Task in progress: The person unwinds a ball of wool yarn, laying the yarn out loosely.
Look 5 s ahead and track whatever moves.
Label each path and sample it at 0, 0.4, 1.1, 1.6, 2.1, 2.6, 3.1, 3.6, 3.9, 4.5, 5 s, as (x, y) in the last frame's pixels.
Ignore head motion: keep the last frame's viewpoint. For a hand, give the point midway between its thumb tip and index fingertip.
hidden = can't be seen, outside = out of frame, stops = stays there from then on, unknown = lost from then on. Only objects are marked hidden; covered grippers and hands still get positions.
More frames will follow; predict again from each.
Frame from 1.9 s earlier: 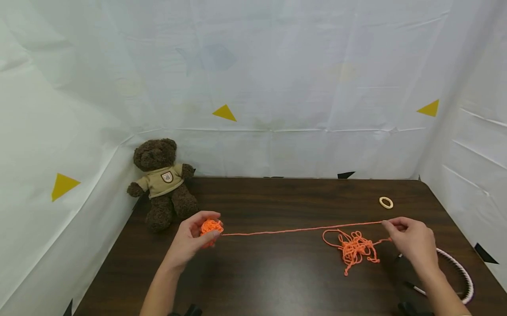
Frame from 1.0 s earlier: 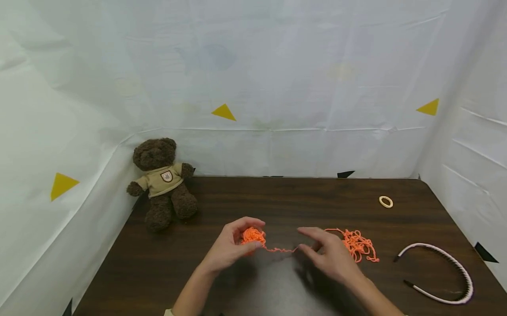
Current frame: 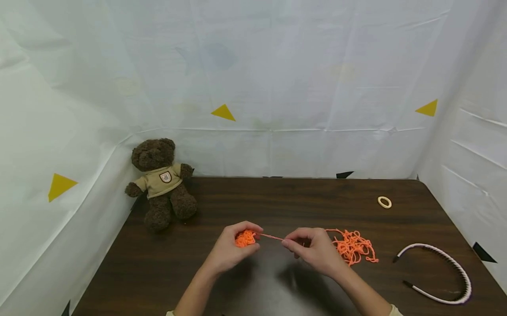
orange yarn ball: (246, 238) (230, 234) (206, 231) (205, 232) (231, 237) (249, 241) (256, 245) (247, 241) (275, 244) (311, 267) (289, 260)
left hand: (263, 235) (249, 230) (226, 223) (224, 225) (248, 232) (266, 238) (273, 242) (262, 239) (255, 236) (306, 260) (291, 258)
right hand: (284, 239) (317, 222) (379, 209) (384, 217) (350, 223) (288, 240) (271, 245) (294, 235) (308, 229) (301, 238) (325, 228)

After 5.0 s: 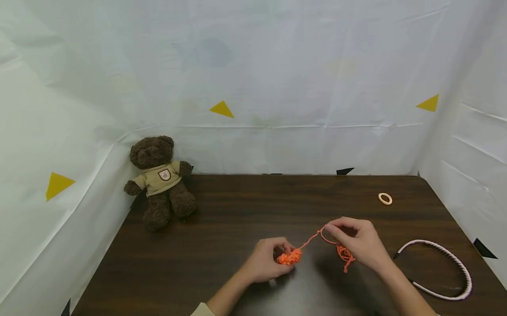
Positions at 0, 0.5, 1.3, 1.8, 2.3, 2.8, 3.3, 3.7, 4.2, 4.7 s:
orange yarn ball: (289, 257) (254, 242) (225, 234) (206, 227) (193, 227) (222, 235) (261, 239) (268, 244) (242, 234) (211, 225)
left hand: (292, 256) (261, 239) (233, 229) (215, 223) (202, 223) (228, 231) (264, 237) (269, 240) (249, 231) (217, 222)
right hand: (325, 225) (352, 216) (385, 208) (395, 212) (398, 214) (370, 219) (315, 231) (278, 251) (326, 223) (385, 207)

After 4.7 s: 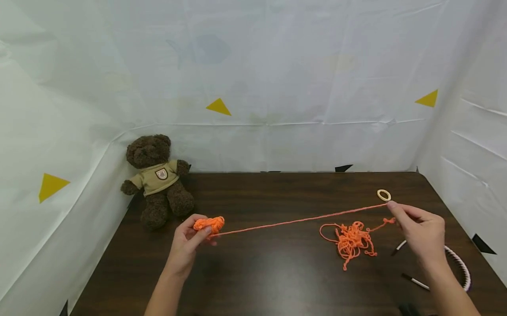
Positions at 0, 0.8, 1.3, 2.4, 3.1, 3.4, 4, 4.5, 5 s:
orange yarn ball: (209, 225) (177, 223) (204, 225) (234, 231) (223, 223) (204, 221) (201, 227) (190, 228) (161, 229)
left hand: (215, 222) (185, 219) (211, 221) (241, 225) (229, 219) (211, 217) (201, 217) (191, 216) (164, 217)
right hand: (384, 204) (420, 212) (369, 221) (259, 237) (273, 239) (307, 230) (355, 223) (384, 213) (416, 208)

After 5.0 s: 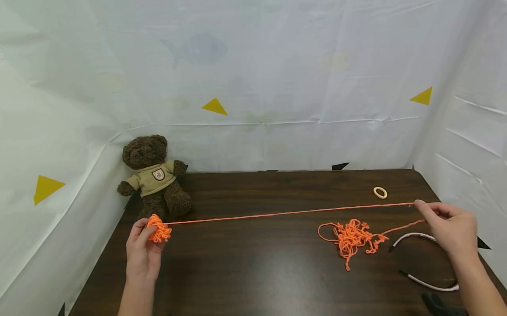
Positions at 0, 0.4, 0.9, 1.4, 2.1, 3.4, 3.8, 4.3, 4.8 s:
orange yarn ball: (158, 230) (179, 232) (219, 238) (232, 241) (246, 242) (207, 226) (200, 230) (184, 224) (197, 221)
left hand: (161, 217) (182, 219) (225, 225) (240, 228) (252, 231) (212, 215) (208, 218) (190, 213) (198, 213)
right hand: (412, 205) (389, 208) (357, 216) (306, 233) (264, 243) (375, 206) (400, 203) (417, 201) (389, 209)

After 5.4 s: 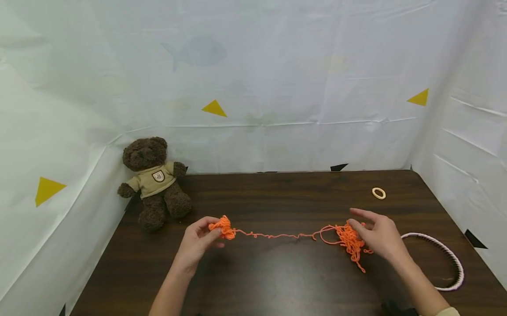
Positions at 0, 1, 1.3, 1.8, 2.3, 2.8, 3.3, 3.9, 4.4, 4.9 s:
orange yarn ball: (223, 228) (240, 231) (227, 228) (212, 226) (197, 224) (173, 223) (180, 227) (207, 230) (228, 232) (236, 234)
left hand: (227, 223) (244, 227) (228, 221) (214, 215) (198, 212) (174, 212) (180, 215) (207, 216) (229, 219) (236, 222)
right hand: (345, 213) (270, 242) (296, 236) (338, 224) (375, 214) (406, 212) (397, 217) (362, 212) (267, 235) (261, 242)

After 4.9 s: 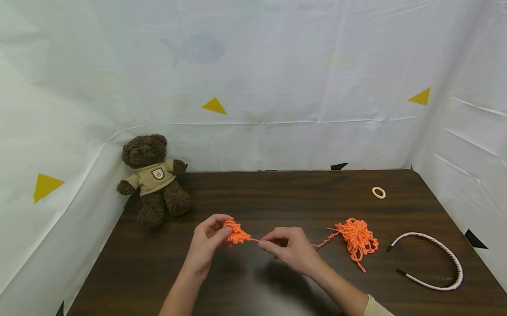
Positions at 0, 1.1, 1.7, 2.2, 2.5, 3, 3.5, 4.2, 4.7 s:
orange yarn ball: (236, 233) (200, 218) (184, 218) (208, 221) (225, 220) (247, 221) (241, 220) (218, 213) (205, 214)
left hand: (236, 220) (201, 206) (185, 207) (209, 210) (226, 210) (247, 211) (242, 211) (220, 206) (205, 205)
right hand: (261, 240) (359, 212) (378, 219) (358, 217) (336, 213) (268, 221) (281, 218) (346, 204) (389, 199)

